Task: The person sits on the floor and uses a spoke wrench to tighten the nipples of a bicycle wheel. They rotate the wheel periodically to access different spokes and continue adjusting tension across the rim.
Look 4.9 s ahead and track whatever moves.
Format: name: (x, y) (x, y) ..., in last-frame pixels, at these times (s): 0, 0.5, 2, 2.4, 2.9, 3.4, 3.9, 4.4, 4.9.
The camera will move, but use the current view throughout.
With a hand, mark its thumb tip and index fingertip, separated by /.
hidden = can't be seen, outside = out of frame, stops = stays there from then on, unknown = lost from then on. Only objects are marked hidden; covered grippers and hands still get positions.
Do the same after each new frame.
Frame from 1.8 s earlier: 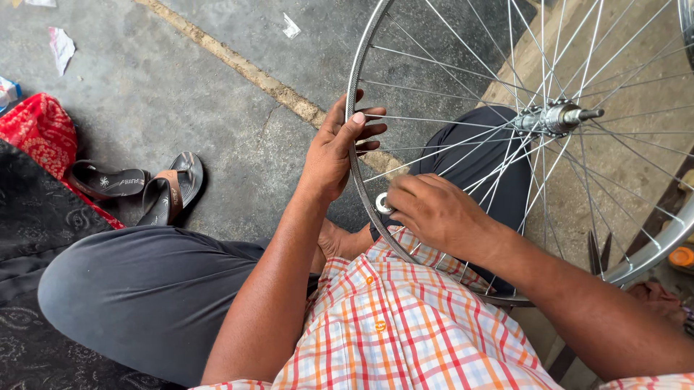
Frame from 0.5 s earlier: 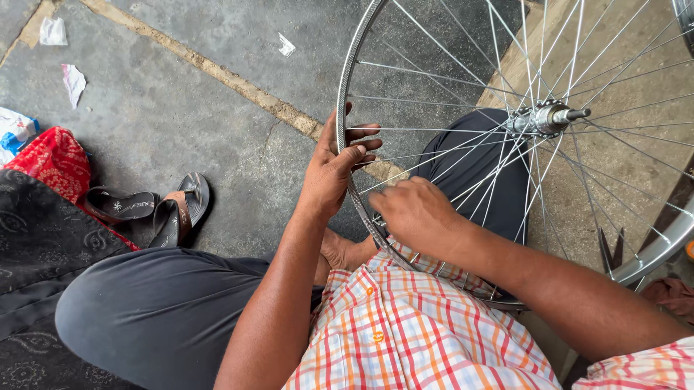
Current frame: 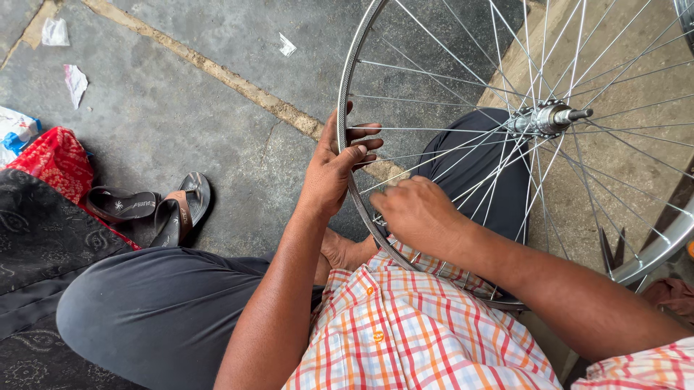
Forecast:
small round metal spoke wrench: (381, 219) (381, 220) (380, 218) (383, 219) (376, 213) (363, 165) (372, 201) stops
left hand: (363, 152)/(347, 103) (361, 153)/(347, 104) (359, 152)/(344, 103) (359, 153)/(345, 103) (358, 138)/(343, 106) (349, 129)/(353, 108) stops
right hand: (389, 215)/(384, 205) (391, 216)/(386, 205) (389, 215)/(382, 207) (389, 230)/(378, 194) (378, 223)/(379, 204) (369, 166)/(370, 157) (371, 194)/(373, 185) (379, 217)/(372, 187) (380, 221)/(375, 191)

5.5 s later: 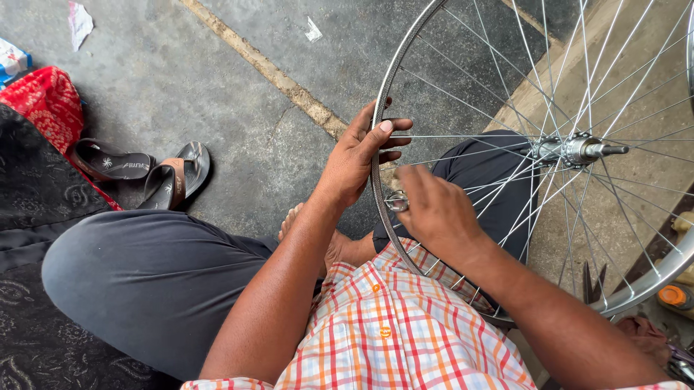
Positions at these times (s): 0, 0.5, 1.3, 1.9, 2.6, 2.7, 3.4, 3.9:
right hand: (399, 211)/(400, 176) (399, 213)/(399, 183) (398, 207)/(402, 177) (401, 200)/(397, 179) (395, 219)/(399, 192) (395, 218)/(401, 200) (396, 218)/(404, 202) (399, 220)/(401, 189)

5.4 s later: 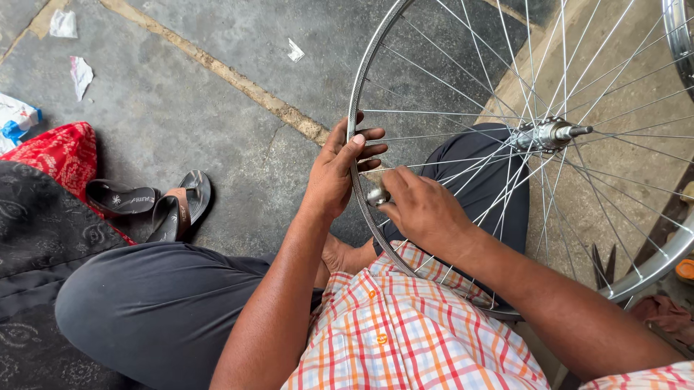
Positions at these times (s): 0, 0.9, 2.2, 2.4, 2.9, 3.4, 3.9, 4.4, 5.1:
small round metal spoke wrench: (377, 196) (380, 199) (377, 203) (383, 198) (412, 206) (392, 221) (391, 224) (372, 196) (376, 189)
right hand: (382, 212)/(387, 182) (385, 218)/(390, 196) (381, 211)/(383, 193) (384, 211)/(386, 187) (415, 217)/(402, 204) (392, 220)/(394, 212) (397, 237)/(388, 211) (379, 192)/(376, 188) (381, 208)/(383, 189)

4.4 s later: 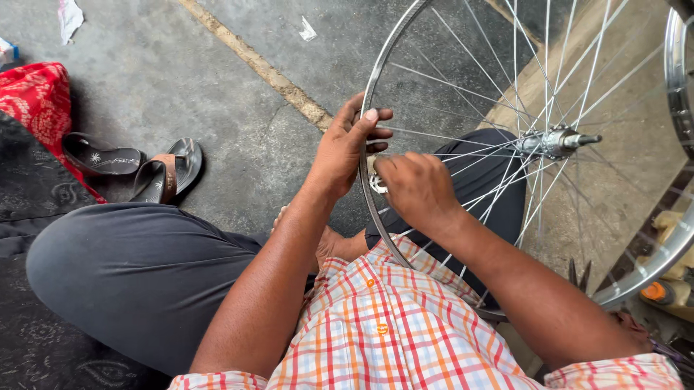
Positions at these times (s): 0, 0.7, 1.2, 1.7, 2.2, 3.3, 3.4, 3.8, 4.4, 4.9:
silver spoked bicycle wheel: (549, 143) (552, 146) (551, 147) (551, 148) (553, 148) (553, 147) (552, 148) (557, 144) (562, 151) (560, 151)
small round metal spoke wrench: (380, 183) (388, 176) (390, 182) (390, 180) (390, 182) (395, 179) (393, 179) (405, 202) (393, 216) (390, 217)
left hand: (374, 113)/(372, 94) (378, 116)/(376, 94) (379, 117)/(379, 95) (379, 120)/(378, 96) (380, 120)/(379, 97) (379, 121)/(378, 99) (379, 121)/(378, 100) (376, 122)/(373, 100) (380, 125)/(376, 103) (383, 134)/(374, 104)
right hand: (386, 180)/(385, 175) (388, 195)/(395, 176) (391, 185)/(396, 154) (394, 187)/(392, 156) (394, 188)/(391, 159) (393, 195)/(397, 164) (394, 188)/(398, 168) (412, 204)/(407, 187) (396, 225)/(392, 194) (398, 215)/(392, 201)

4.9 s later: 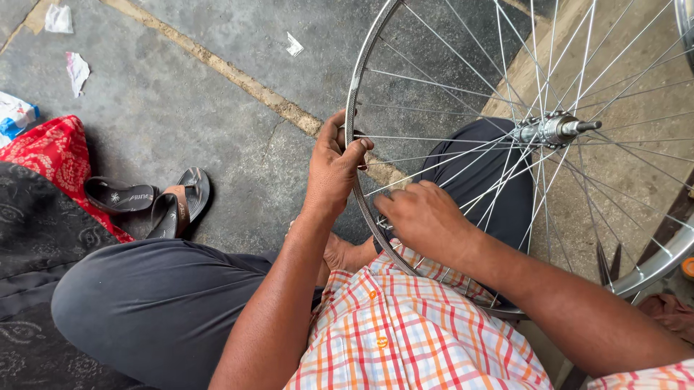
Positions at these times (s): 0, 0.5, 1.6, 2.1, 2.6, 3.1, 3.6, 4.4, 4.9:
silver spoked bicycle wheel: (545, 131) (544, 132) (542, 126) (536, 126) (533, 121) (537, 123) stops
small round metal spoke wrench: (385, 223) (384, 224) (401, 237) (375, 204) stops
right hand: (393, 220)/(384, 207) (389, 222)/(385, 211) (413, 257)/(409, 240) (376, 216)/(373, 188) (379, 218)/(376, 185) (380, 219)/(376, 190) (380, 227)/(382, 203) (389, 206)/(383, 193) (384, 198)/(381, 185)

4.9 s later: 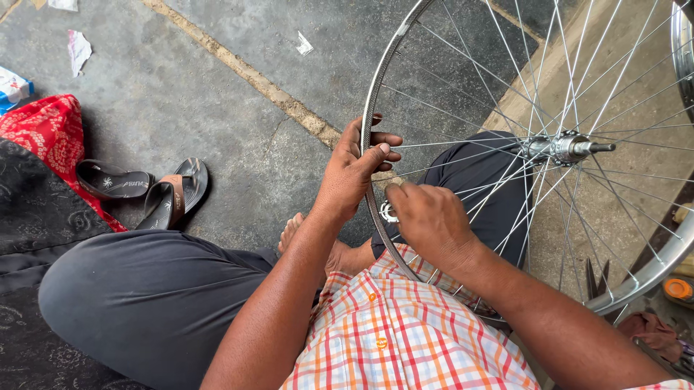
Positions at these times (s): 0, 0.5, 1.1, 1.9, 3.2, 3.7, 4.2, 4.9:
small round metal spoke wrench: (389, 212) (391, 211) (394, 222) (397, 235) (396, 241) (393, 241) (394, 240) (387, 210)
right hand: (395, 205)/(393, 192) (395, 218)/(400, 191) (393, 208)/(391, 200) (400, 234)/(400, 221) (406, 244)/(397, 226) (402, 243)/(396, 226) (400, 251)/(396, 227) (383, 226)/(386, 192)

